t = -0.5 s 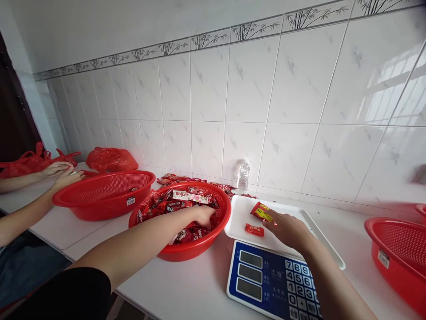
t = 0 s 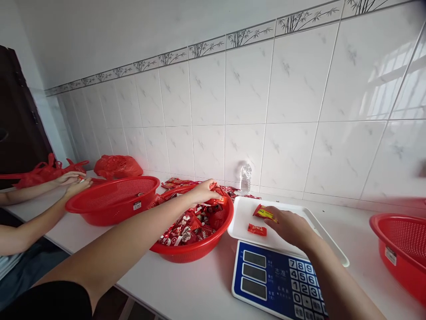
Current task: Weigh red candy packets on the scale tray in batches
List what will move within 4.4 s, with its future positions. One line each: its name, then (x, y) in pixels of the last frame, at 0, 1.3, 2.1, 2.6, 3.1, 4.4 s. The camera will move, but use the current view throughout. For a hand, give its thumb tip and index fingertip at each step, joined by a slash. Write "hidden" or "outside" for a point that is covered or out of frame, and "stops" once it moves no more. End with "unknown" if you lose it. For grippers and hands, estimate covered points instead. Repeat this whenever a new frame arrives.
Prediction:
red and yellow candy packet: (265, 214) (260, 205) stops
plain red candy packet: (216, 189) (245, 192) (256, 197) (239, 208) stops
small orange-red candy packet: hidden (236, 190) (244, 193) (237, 191) (252, 197) (273, 230)
left hand: (222, 199)/(220, 190) (249, 189)/(242, 185) (253, 188)/(251, 183) (246, 185)/(243, 181) (258, 190)/(269, 192) (245, 191)/(237, 173)
right hand: (267, 218)/(263, 209) (269, 201)/(264, 199) (269, 194)/(264, 193) (268, 201)/(261, 197) (257, 204)/(254, 191) (318, 177)/(293, 167)

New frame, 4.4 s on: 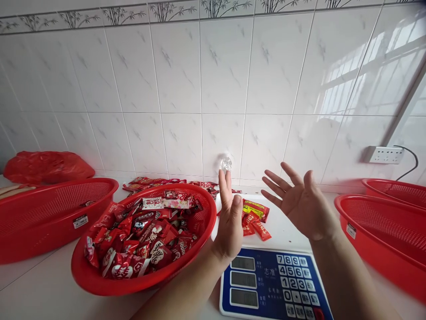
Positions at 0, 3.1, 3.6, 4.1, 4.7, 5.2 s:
red and yellow candy packet: (255, 210) hidden hidden (253, 217) (322, 195) hidden
small orange-red candy packet: (247, 229) (247, 229) (247, 229) (246, 219) (325, 204) hidden
small orange-red candy packet: (262, 231) (262, 231) hidden hidden (318, 190) hidden
right hand: (310, 171)/(281, 161) (256, 228)/(248, 220) unknown

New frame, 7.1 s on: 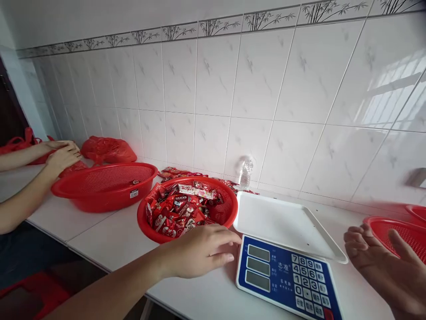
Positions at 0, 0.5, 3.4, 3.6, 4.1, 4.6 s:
red and white candy packet: hidden hidden hidden (221, 205) (220, 194) (263, 208)
left hand: (233, 260)/(248, 249) (226, 247)/(238, 241) (220, 221)/(224, 216) (218, 213)/(219, 210) (229, 188)/(226, 187) (269, 198)/(267, 196)
right hand: (384, 228)/(362, 227) (393, 243)/(381, 248) (308, 230)/(309, 240) (308, 231)/(309, 240) (306, 231)/(306, 240) (314, 224)/(312, 232)

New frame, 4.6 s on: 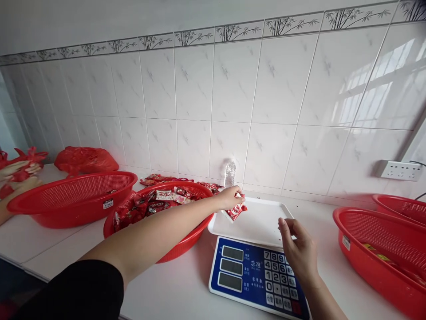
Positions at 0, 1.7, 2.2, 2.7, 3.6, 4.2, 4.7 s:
red and white candy packet: (236, 211) (246, 222) stops
small red candy packet: (239, 196) (233, 209) (233, 209) (233, 209) hidden hidden hidden
handful of red candy packets: hidden hidden hidden (204, 183) (238, 216) (232, 211) (232, 211)

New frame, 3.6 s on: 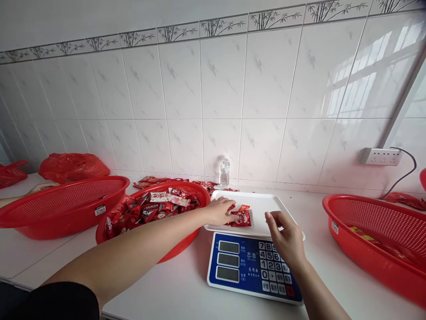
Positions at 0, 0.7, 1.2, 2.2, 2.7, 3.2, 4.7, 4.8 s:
left hand: (241, 218)/(237, 206) (197, 214)/(197, 211) (193, 221)/(195, 219) (209, 196)/(217, 193) (217, 225)/(224, 217) (216, 257)/(221, 250) (211, 242)/(215, 235) (211, 242)/(215, 236)
right hand: (267, 215)/(267, 223) (266, 217)/(267, 225) (266, 216)/(267, 224) (275, 211)/(276, 200) (284, 206)/(280, 204) (245, 214)/(257, 229) (286, 266)/(299, 292) (284, 267)/(296, 294)

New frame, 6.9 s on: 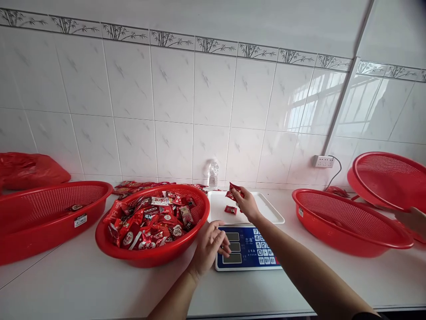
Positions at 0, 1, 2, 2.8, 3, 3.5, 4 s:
red and white candy packet: (234, 192) (221, 237) (222, 249) (230, 256) (226, 253) (231, 255) hidden
handful of red candy packets: (232, 193) (219, 236) (221, 247) (227, 254) (223, 248) (228, 251) hidden
small dark red candy packet: (230, 210) (230, 210) (223, 220) (238, 238) (275, 196) hidden hidden
left hand: (223, 231)/(227, 226) (218, 225)/(225, 222) (223, 230)/(229, 230) (235, 242)/(235, 242) (231, 244)/(230, 236) (234, 248)/(237, 242) (229, 238)/(233, 225)
right hand: (235, 190)/(232, 193) (219, 245)/(218, 222) (217, 222)/(217, 223) (242, 229)/(244, 234) (284, 194)/(281, 198) (310, 194)/(312, 191) (225, 261)/(219, 259)

